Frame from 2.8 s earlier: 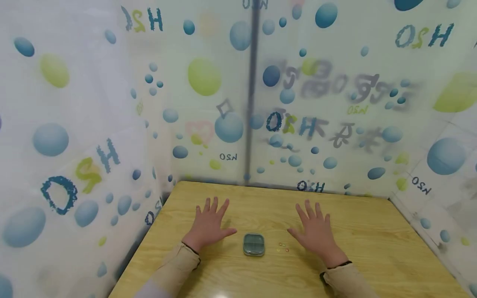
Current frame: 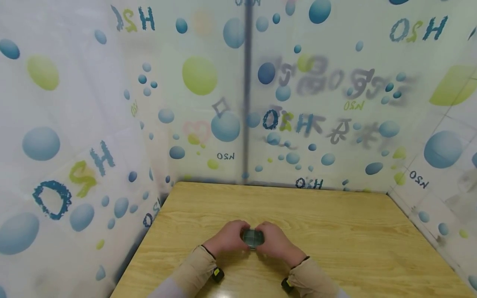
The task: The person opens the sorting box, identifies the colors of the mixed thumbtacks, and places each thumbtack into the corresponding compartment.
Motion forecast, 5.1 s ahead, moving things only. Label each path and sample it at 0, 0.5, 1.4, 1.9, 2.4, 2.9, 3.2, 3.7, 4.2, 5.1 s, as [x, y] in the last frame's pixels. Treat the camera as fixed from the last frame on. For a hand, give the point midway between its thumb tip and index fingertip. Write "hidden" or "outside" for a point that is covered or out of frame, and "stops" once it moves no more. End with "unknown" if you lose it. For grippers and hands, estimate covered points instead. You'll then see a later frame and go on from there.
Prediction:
right hand: [252, 242] [251, 241] [248, 243] [251, 232] [255, 226] [259, 224] [260, 224] [260, 223] [264, 220] [276, 213]

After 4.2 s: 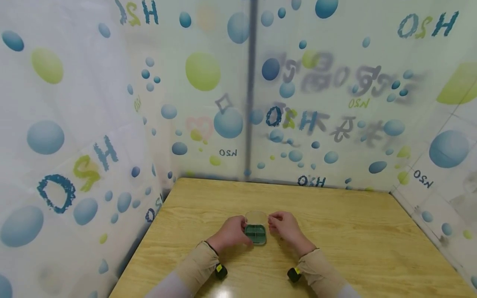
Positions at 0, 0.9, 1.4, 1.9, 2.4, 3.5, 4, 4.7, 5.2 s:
red thumbtack: hidden [282, 238] [282, 238] [282, 238] hidden hidden hidden hidden [273, 223]
right hand: [266, 218] [278, 211] [275, 216] [275, 230] [275, 238] [276, 237] [277, 237] [276, 236] [270, 225]

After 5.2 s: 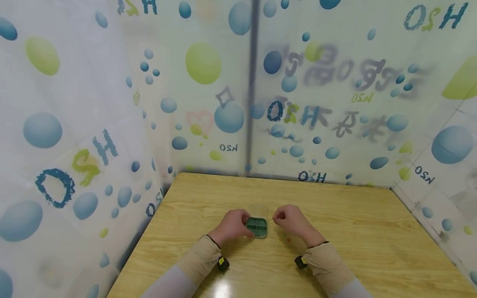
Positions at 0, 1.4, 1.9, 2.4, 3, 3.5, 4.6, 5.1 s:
red thumbtack: [274, 219] [291, 203] [291, 202] [271, 207] [259, 216] hidden hidden hidden
right hand: [270, 221] [289, 202] [289, 202] [267, 207] [255, 216] [253, 220] [264, 216] [277, 226]

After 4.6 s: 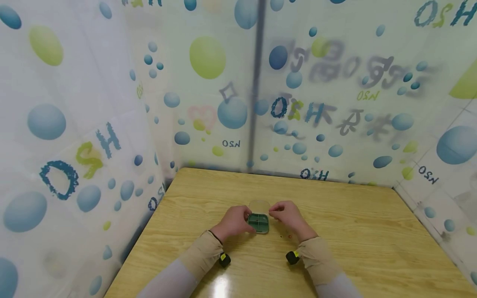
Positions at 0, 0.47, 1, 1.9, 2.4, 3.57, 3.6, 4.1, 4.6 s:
green thumbtack: [287, 232] [287, 232] hidden hidden hidden hidden hidden [306, 200] [321, 196]
right hand: [265, 213] [279, 223] [282, 233] [286, 223] [287, 221] [290, 207] [290, 207] [303, 199] [320, 196]

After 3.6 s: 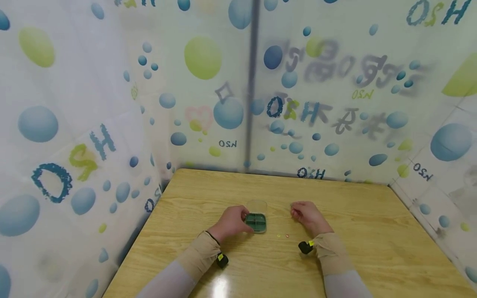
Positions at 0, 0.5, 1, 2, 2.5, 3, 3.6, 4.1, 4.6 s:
green thumbtack: hidden [303, 199] [318, 195] [302, 195] [290, 195] [274, 199] [261, 210] hidden hidden
right hand: [287, 206] [300, 198] [317, 195] [299, 195] [285, 195] [269, 201] [256, 211] [258, 214] [258, 216]

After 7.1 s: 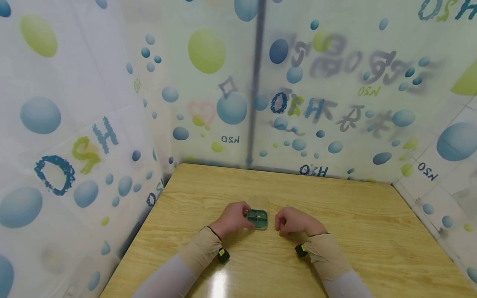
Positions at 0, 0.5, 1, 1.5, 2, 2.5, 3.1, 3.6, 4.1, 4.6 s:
yellow thumbtack: hidden hidden hidden [283, 212] [284, 210] [285, 203] [292, 195] [302, 194] [308, 193] [315, 193]
right hand: [276, 233] [275, 227] [278, 219] [280, 214] [281, 212] [281, 205] [288, 196] [298, 193] [304, 193] [311, 192]

